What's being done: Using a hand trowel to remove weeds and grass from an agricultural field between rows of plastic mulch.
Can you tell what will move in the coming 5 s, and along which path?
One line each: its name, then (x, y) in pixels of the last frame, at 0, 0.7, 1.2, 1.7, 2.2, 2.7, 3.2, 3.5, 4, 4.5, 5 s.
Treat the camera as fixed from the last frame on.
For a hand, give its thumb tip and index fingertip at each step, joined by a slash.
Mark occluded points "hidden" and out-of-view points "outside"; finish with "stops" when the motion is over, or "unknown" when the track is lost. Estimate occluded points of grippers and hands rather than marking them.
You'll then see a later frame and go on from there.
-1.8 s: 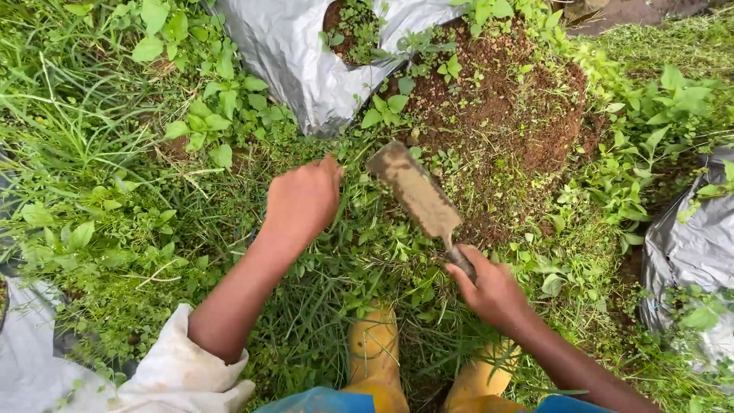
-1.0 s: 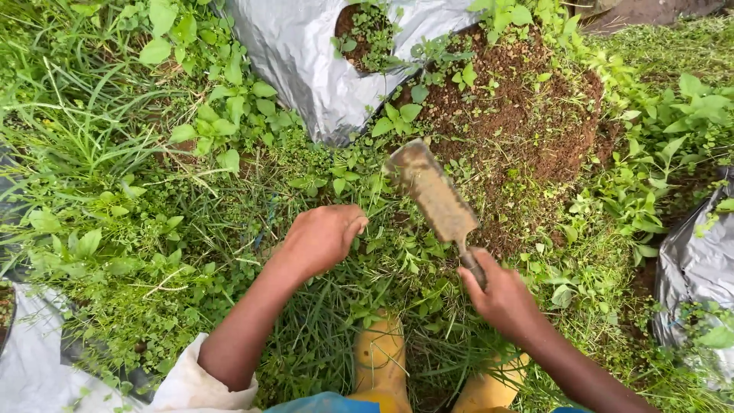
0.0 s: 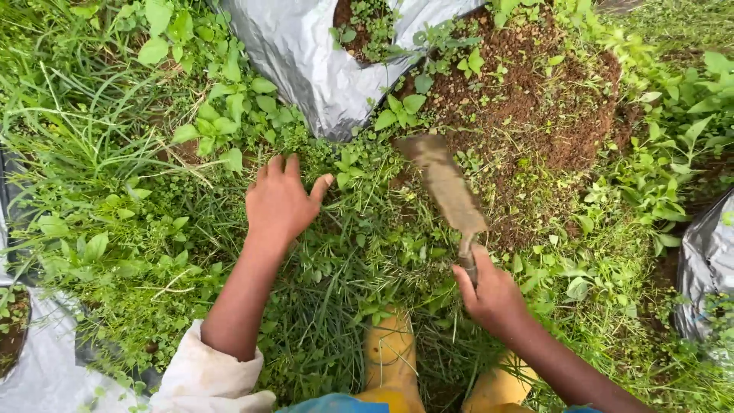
flat-bladed hand trowel: (454, 204) (512, 201) (440, 226) (432, 212) (430, 207) (420, 223) (499, 165) (479, 182) (434, 225) (444, 238) (473, 247)
left hand: (332, 174)/(292, 155) (319, 215)/(312, 233) (324, 240)/(311, 233) (285, 245)/(273, 225) (289, 254)/(263, 234) (292, 251)/(263, 230) (292, 249)/(260, 228) stops
right hand: (458, 271)/(460, 263) (499, 266)/(504, 261) (466, 278)/(473, 272) (460, 275)/(470, 261) (453, 271)/(460, 262) (451, 278)/(455, 276) (492, 233)/(494, 241) (479, 247)/(479, 251) (466, 281)/(469, 281) (485, 284)/(482, 281) (513, 289)/(509, 307)

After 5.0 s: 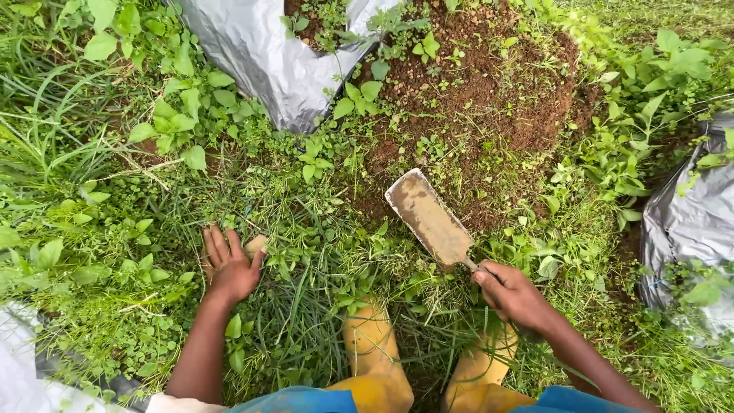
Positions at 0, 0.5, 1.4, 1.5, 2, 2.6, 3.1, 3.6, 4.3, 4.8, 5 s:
flat-bladed hand trowel: (444, 235) (441, 239) (443, 242) (453, 227) (540, 122) (564, 103) (531, 108) (451, 137) (426, 156) (447, 139) (404, 192)
right hand: (484, 274)/(481, 292) (486, 279)/(471, 291) (488, 275)/(489, 269) (494, 272)/(490, 264) (550, 170)/(537, 180) (564, 145)/(539, 154) (526, 157)/(517, 155) (471, 190)/(461, 176) (459, 206)/(450, 191) (458, 198)/(455, 201) (446, 243)/(446, 226)

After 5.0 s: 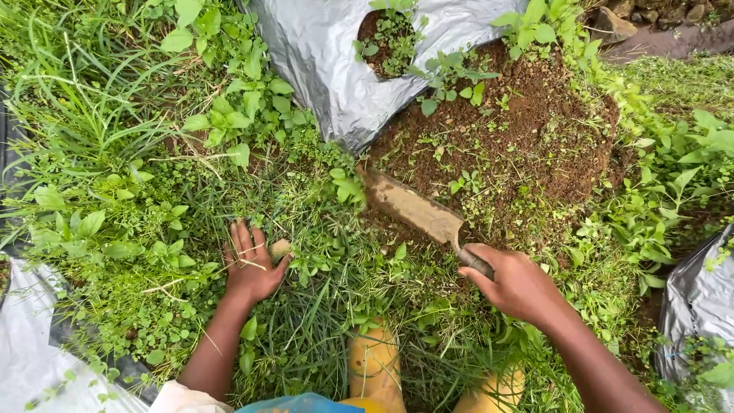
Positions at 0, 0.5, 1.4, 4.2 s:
flat-bladed hand trowel: (434, 220) (452, 202) (436, 221) (436, 221)
left hand: (291, 254)/(255, 230) (290, 252)/(256, 228) (289, 251)/(253, 223) outside/(277, 395)
right hand: (469, 278)/(469, 260) (458, 275)/(468, 257) (452, 281)/(458, 251) (446, 283)/(455, 279)

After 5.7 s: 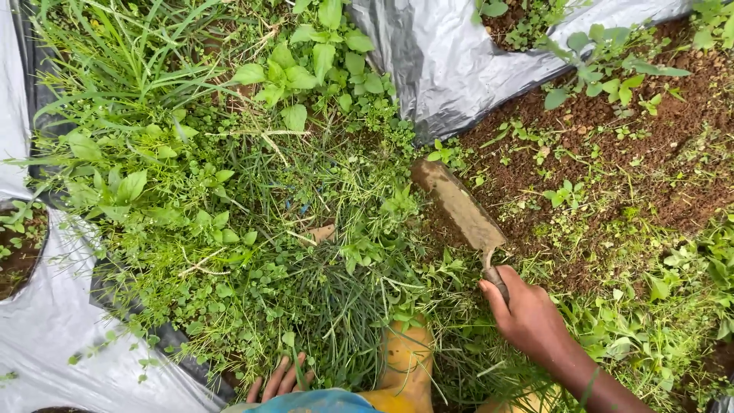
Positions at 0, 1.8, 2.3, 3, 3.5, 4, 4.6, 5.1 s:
flat-bladed hand trowel: (473, 223) (462, 211) (449, 218) (461, 181) (454, 152) (441, 168) (444, 177) (440, 176)
small tan stone: (321, 234) (321, 234) (321, 234) (321, 234) (321, 234) (321, 234) (342, 292) (361, 343)
left hand: (317, 398)/(321, 377) (296, 404)/(306, 372) unknown
right hand: (484, 289)/(489, 296) (469, 272)/(479, 270) (463, 279)/(473, 276) (485, 249)/(492, 242) (488, 216)/(494, 203) (474, 228)/(478, 216) stops

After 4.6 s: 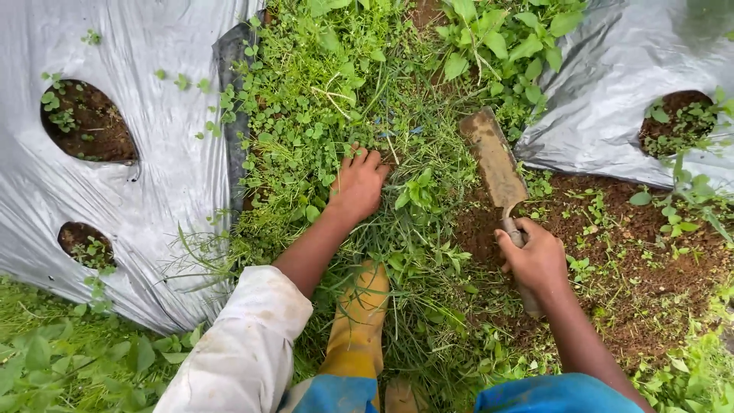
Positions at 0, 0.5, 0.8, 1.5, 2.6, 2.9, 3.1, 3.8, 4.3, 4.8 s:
flat-bladed hand trowel: (505, 189) (503, 186) (506, 187) (513, 191) (514, 186) (510, 187) (510, 183) (503, 183) (486, 219) (459, 239)
small tan stone: (369, 206) (353, 251) (319, 308) (301, 356) hidden hidden hidden hidden hidden (305, 398)
left hand: (377, 183)/(380, 177) (343, 255)/(354, 238) (314, 313)/(324, 290) (303, 360)/(299, 358) (303, 385)/(298, 389) (310, 398)/(308, 391) (312, 391)/(309, 382) (310, 400)/(305, 372) (293, 407)/(305, 399) (309, 403)/(305, 378)
right hand: (493, 239)/(498, 237) (495, 239)/(499, 234) (500, 236)/(505, 230) (507, 235)/(513, 234) (512, 233)/(514, 235) (506, 234)/(509, 237) (508, 232)/(510, 239) (493, 229)/(487, 239) (468, 262)/(467, 271) (461, 271)/(465, 282)

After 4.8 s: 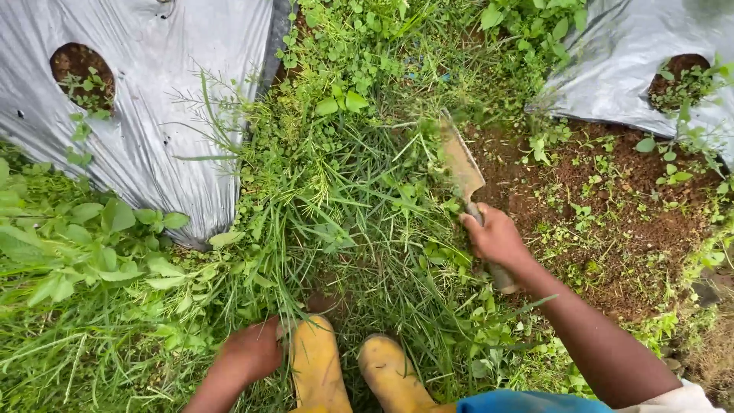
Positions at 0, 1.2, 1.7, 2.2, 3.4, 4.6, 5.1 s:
flat-bladed hand trowel: (468, 184) (459, 173) (458, 163) (454, 150) (444, 148) (446, 142) (440, 151)
small tan stone: (281, 330) (250, 327) (250, 327) (250, 327) hidden (300, 320) (304, 329)
right hand: (465, 216)/(467, 228) (458, 205)/(462, 214) (454, 198)/(457, 208) (451, 185)/(458, 193) (468, 191)/(465, 196) (469, 185)/(470, 186) (456, 192)/(461, 195)

